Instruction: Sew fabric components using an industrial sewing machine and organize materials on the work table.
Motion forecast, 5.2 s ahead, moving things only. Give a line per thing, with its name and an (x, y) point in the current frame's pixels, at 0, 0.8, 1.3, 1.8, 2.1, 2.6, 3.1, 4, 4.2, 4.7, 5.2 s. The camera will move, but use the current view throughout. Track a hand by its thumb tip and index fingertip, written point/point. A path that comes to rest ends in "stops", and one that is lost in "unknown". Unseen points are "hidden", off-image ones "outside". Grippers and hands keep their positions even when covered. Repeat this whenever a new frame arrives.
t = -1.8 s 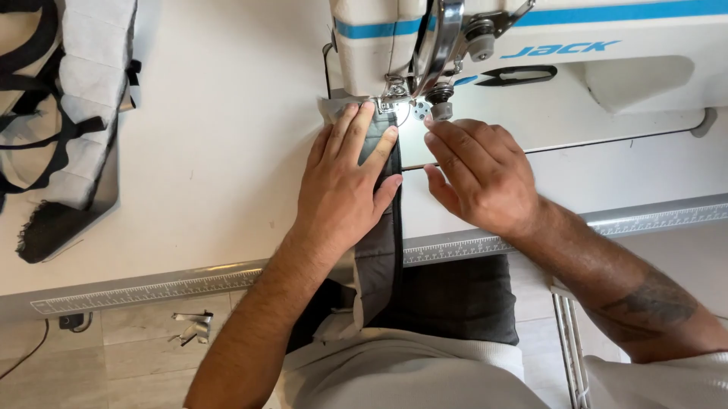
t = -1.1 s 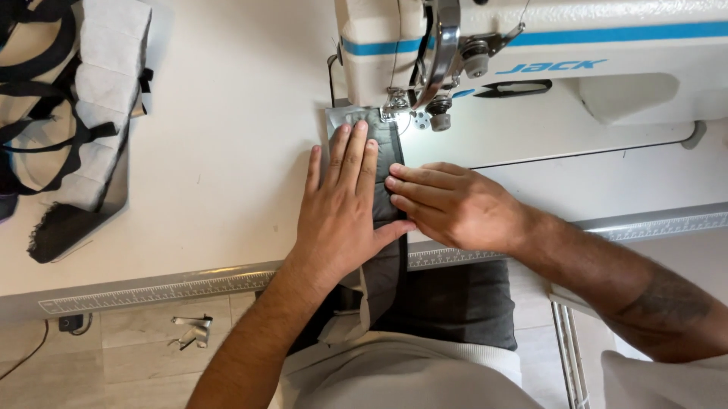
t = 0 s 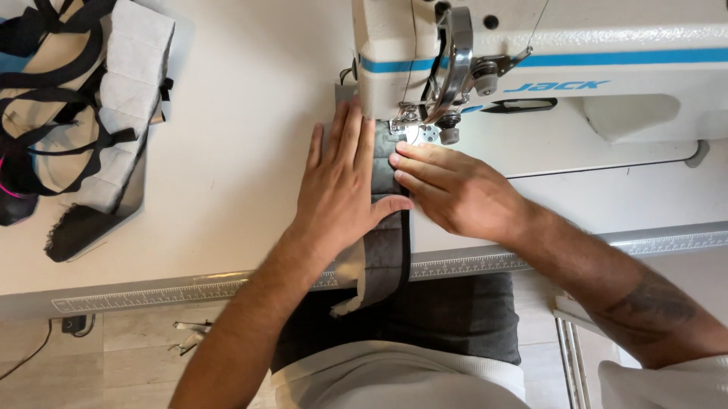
gray quilted fabric strip with black and silver edging: (384, 225) (390, 202) (392, 189) (389, 190) (389, 188) (387, 182) (381, 196) (389, 190) (392, 189) (390, 192) (390, 185)
left hand: (414, 207)/(367, 113) (402, 217)/(390, 187) (408, 236)/(408, 211) (405, 229)/(407, 206) (400, 215)/(403, 191) (398, 208)/(399, 177) (342, 241)/(359, 227) (406, 184)/(392, 159) (411, 199)/(385, 157) (403, 207)/(383, 159) (400, 194)/(382, 144)
right hand: (403, 194)/(397, 174) (412, 248)/(406, 240) (412, 204)/(404, 197) (409, 202)/(399, 188) (408, 192)/(396, 174) (411, 190)/(392, 163) (406, 263)/(411, 263) (398, 275)/(400, 260) (409, 270)/(405, 253) (405, 198)/(395, 184) (406, 187)/(393, 167)

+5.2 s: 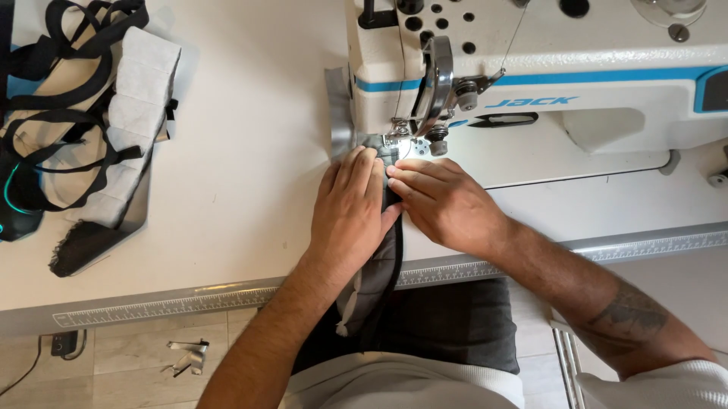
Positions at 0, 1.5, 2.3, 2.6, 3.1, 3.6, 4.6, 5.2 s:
gray quilted fabric strip with black and silver edging: (386, 198) (377, 190) (372, 170) (373, 165) (372, 155) (372, 171) stops
left hand: (395, 206)/(377, 160) (374, 250)/(381, 236) (403, 235)/(384, 196) (401, 233)/(383, 193) (396, 214)/(382, 171) (354, 259)/(358, 230) (403, 253)/(393, 229) (409, 260)/(397, 231)
right hand: (401, 200)/(387, 181) (400, 293)/(399, 290) (396, 213)/(384, 193) (396, 213)/(383, 189) (397, 203)/(383, 172) (401, 290)/(392, 279) (399, 214)/(392, 196) (399, 224)/(393, 208)

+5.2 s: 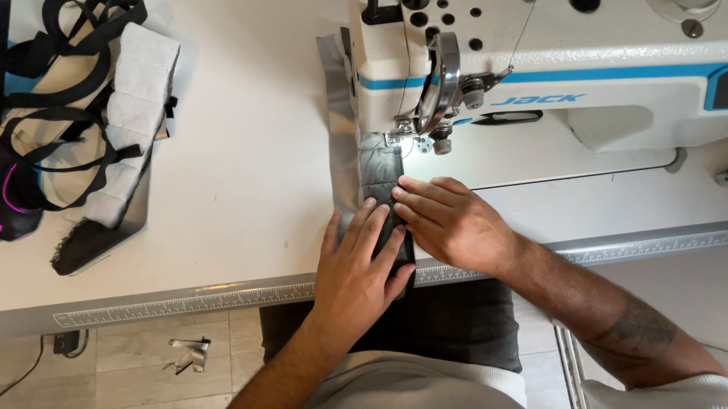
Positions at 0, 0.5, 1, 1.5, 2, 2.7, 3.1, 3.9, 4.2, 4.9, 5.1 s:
gray quilted fabric strip with black and silver edging: (373, 168) (374, 158) (372, 152) (376, 155) (375, 153) (372, 150) (370, 146) (344, 122) (343, 116) (342, 112) (342, 109)
left hand: (412, 260)/(400, 230) (407, 242)/(397, 210) (403, 230)/(390, 194) (393, 271)/(360, 214) (383, 269)/(396, 257) (406, 281)/(393, 242) (409, 262)/(394, 219) (409, 247)/(392, 205) (408, 242)/(392, 193) (386, 241)/(378, 192) (383, 229)/(378, 187)
right hand: (402, 223)/(396, 207) (402, 205)/(391, 187) (400, 226)/(395, 210) (404, 263)/(401, 248) (407, 250)/(398, 231) (403, 222)/(395, 197) (401, 207)/(390, 182) (403, 223)/(398, 207) (400, 216)/(395, 196) (403, 221)/(397, 207) (402, 218)/(396, 200)

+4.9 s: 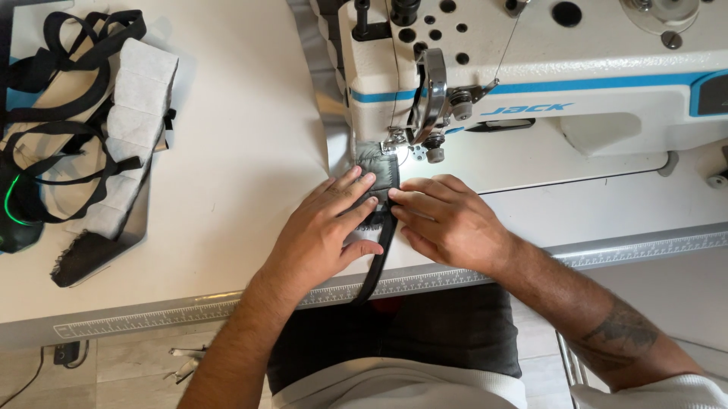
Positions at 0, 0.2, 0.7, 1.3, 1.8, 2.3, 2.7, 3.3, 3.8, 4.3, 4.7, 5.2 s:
gray quilted fabric strip with black and silver edging: (339, 123) (339, 120) (336, 109) (334, 90) (336, 89) (336, 88) (336, 88) (336, 89) (338, 75) (351, 64) (304, 93) (262, 176)
left hand: (385, 249)/(376, 200) (381, 236)/(376, 195) (374, 213)/(370, 178) (374, 193)/(369, 159) (373, 188)/(367, 156) (372, 187)/(368, 155) (373, 187)/(369, 154) (374, 189)/(369, 153) (361, 177)/(372, 152) outside (268, 41)/outside (193, 205)/(120, 178)
right hand: (401, 228)/(394, 215) (400, 226)/(393, 208) (399, 226)/(387, 208) (399, 221)/(385, 191) (399, 221)/(387, 186) (398, 221)/(386, 185) (409, 213)/(406, 172) (434, 177)/(456, 129) (410, 200)/(406, 189) (400, 227)/(391, 199) (416, 201)/(439, 175) (384, 225)/(382, 186)

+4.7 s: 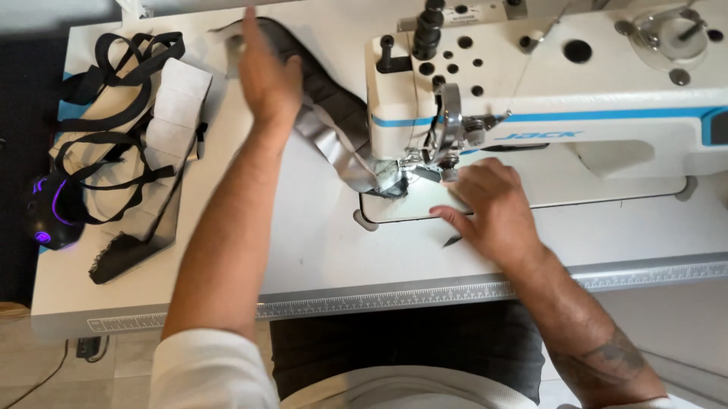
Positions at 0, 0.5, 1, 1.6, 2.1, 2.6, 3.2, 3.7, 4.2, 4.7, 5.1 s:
gray quilted fabric strip with black and silver edging: (324, 110) (282, 188) (290, 197) (250, 200) (254, 194) (256, 174) (258, 164) (260, 164) (262, 162) (261, 163) (257, 179)
left hand: (292, 61)/(244, 8) (218, 212)/(155, 186) (247, 195)/(246, 178) (159, 186)/(140, 195) (163, 173)/(149, 181) (170, 145)/(150, 148) (167, 136)/(144, 138) (167, 140)/(143, 140) (168, 143)/(146, 140) (169, 146)/(147, 143) (159, 169)/(142, 171)
right hand: (428, 216)/(451, 192) (396, 238)/(395, 201) (396, 236)/(396, 205) (398, 241)/(403, 214) (395, 245)/(401, 213) (393, 249)/(399, 206) (393, 244)/(407, 215) (396, 242)/(406, 213) (414, 220)/(429, 186) (429, 200)/(470, 157) (459, 191)/(472, 179)

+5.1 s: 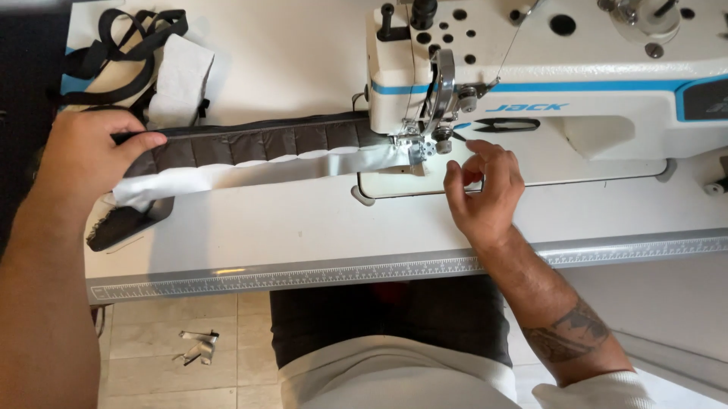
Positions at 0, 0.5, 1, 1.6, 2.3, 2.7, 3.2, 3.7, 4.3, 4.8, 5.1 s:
gray quilted fabric strip with black and silver edging: (259, 151) (363, 243) (367, 244) (387, 245) (389, 244) (387, 243) (390, 230) (388, 221) (392, 205) (389, 205) (388, 197)
left hand: (164, 137)/(147, 139) (315, 382)/(306, 377) (388, 192)/(380, 160) (403, 210)/(389, 162) (400, 207)/(390, 159) (404, 220)/(385, 155) (408, 233)/(383, 162) (402, 229)/(380, 159) (398, 219)/(380, 170) (404, 225)/(383, 161) (396, 211)/(379, 151)
right hand: (455, 160)/(468, 148) (447, 163)/(455, 155) (414, 175)/(415, 168) (410, 184)/(395, 166) (407, 187)/(396, 162) (406, 192)/(395, 169) (403, 193)/(395, 167) (400, 201)/(391, 179) (402, 197)/(392, 171) (399, 195)/(396, 166) (397, 194)/(396, 162)

